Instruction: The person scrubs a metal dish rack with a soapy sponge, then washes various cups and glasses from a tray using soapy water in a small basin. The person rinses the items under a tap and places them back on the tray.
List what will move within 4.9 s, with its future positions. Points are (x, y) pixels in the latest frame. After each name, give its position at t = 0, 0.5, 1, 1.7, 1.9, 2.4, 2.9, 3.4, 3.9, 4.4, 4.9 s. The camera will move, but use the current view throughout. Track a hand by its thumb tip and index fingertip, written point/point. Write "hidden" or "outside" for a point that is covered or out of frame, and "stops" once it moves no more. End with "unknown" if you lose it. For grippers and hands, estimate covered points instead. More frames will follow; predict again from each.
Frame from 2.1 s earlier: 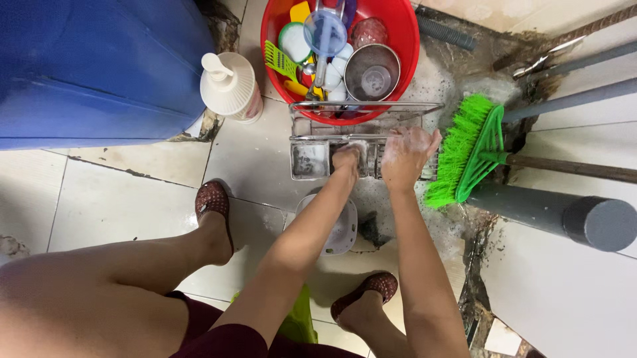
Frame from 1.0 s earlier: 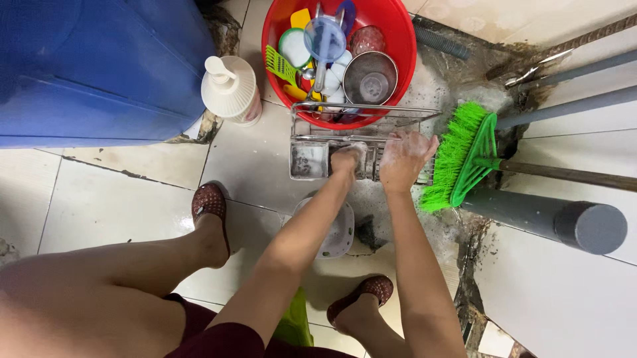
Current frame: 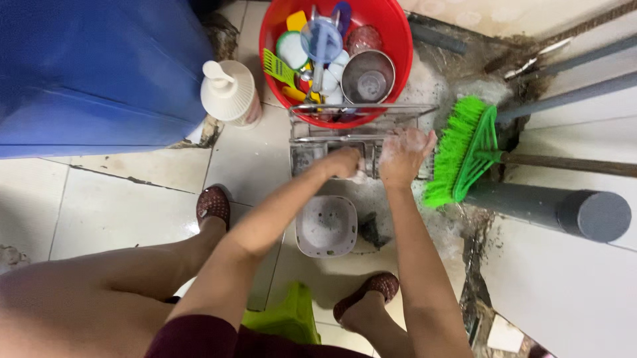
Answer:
left hand: (351, 169)/(355, 163) (361, 165)/(357, 166) (347, 174)/(349, 176) (358, 171)/(355, 169) (356, 171)/(357, 171) (356, 172)/(358, 170) (353, 174)/(357, 170) (342, 172)/(344, 169) (349, 171)/(348, 171) stops

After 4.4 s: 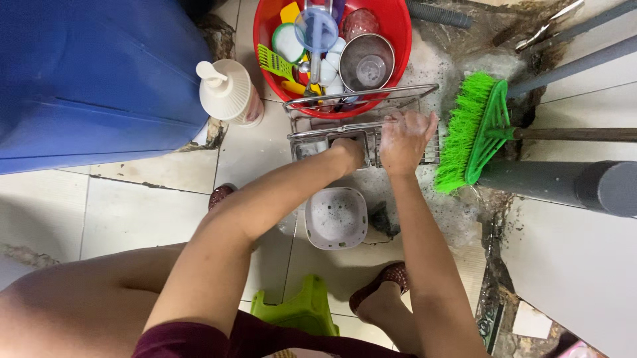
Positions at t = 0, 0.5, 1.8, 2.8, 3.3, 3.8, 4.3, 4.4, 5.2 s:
soapy sponge: hidden (352, 168) hidden (365, 156) (365, 145) (364, 135) stops
left hand: (351, 162)/(352, 160) (354, 161)/(353, 159) (343, 164)/(349, 157) (362, 160)/(363, 154) (364, 159)/(362, 154) (361, 137)/(357, 139) (364, 139)/(358, 139) (363, 137)/(359, 138) (367, 136)/(364, 134)

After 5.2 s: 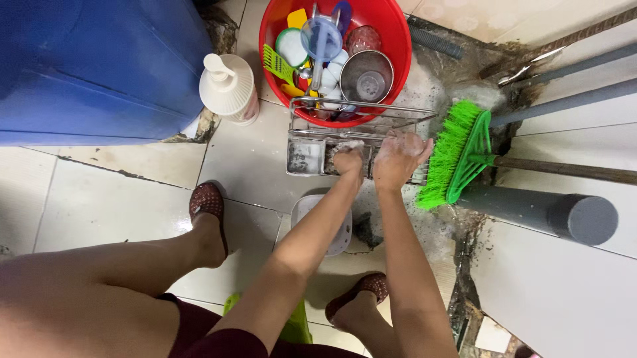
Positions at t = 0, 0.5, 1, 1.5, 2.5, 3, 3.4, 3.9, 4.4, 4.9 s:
soapy sponge: (353, 146) (353, 147) (355, 154) (341, 158) (344, 151) (335, 152) stops
left hand: (358, 149)/(355, 146) (358, 156)/(356, 158) (354, 162)/(355, 161) (337, 164)/(338, 159) (316, 185)/(310, 140) (313, 181)/(313, 136) stops
right hand: (389, 137)/(391, 134) (390, 135)/(391, 134) (392, 135)/(393, 133) (388, 140)/(391, 130) (358, 150)/(357, 149) (335, 149)/(335, 148) (331, 147)/(332, 145) (331, 152)/(328, 148) (327, 151)/(321, 145) (330, 152)/(328, 149)

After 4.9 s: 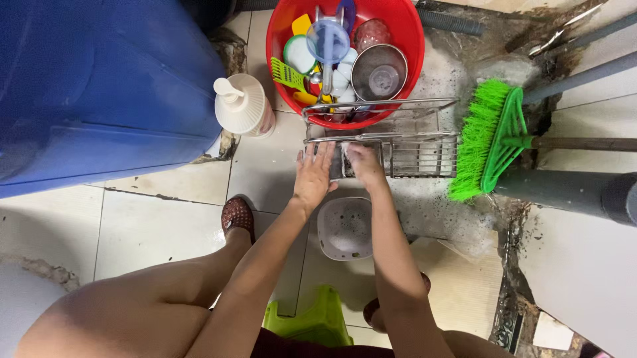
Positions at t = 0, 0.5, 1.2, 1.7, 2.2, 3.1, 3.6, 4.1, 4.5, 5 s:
soapy sponge: (348, 150) (350, 153) (355, 154) (353, 154) (351, 166) (352, 154) (351, 157) (358, 154) (351, 159) (357, 153)
right hand: (347, 152)/(344, 149) (349, 155)/(347, 150) (353, 171)/(351, 171) (354, 173)/(351, 174) (349, 173)/(350, 170) (351, 155)/(348, 153) (349, 153)/(347, 156) (371, 165)/(372, 162) (357, 168)/(359, 162) (365, 169)/(366, 168)

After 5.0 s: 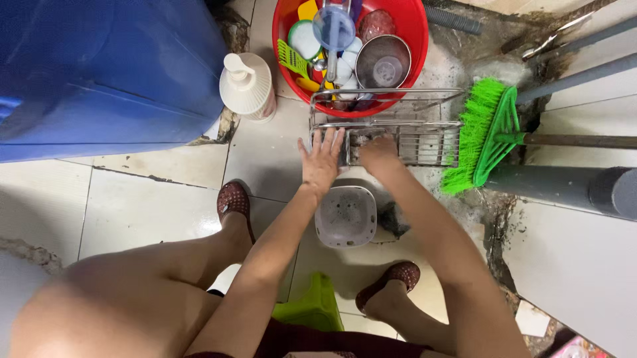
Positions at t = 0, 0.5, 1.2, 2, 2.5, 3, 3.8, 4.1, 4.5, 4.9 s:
right hand: (369, 158)/(370, 157) (358, 157)/(356, 151) (346, 161)/(347, 159) (350, 160)/(351, 152) (346, 162)/(346, 152) (348, 161)/(347, 157) (352, 158)/(355, 152) stops

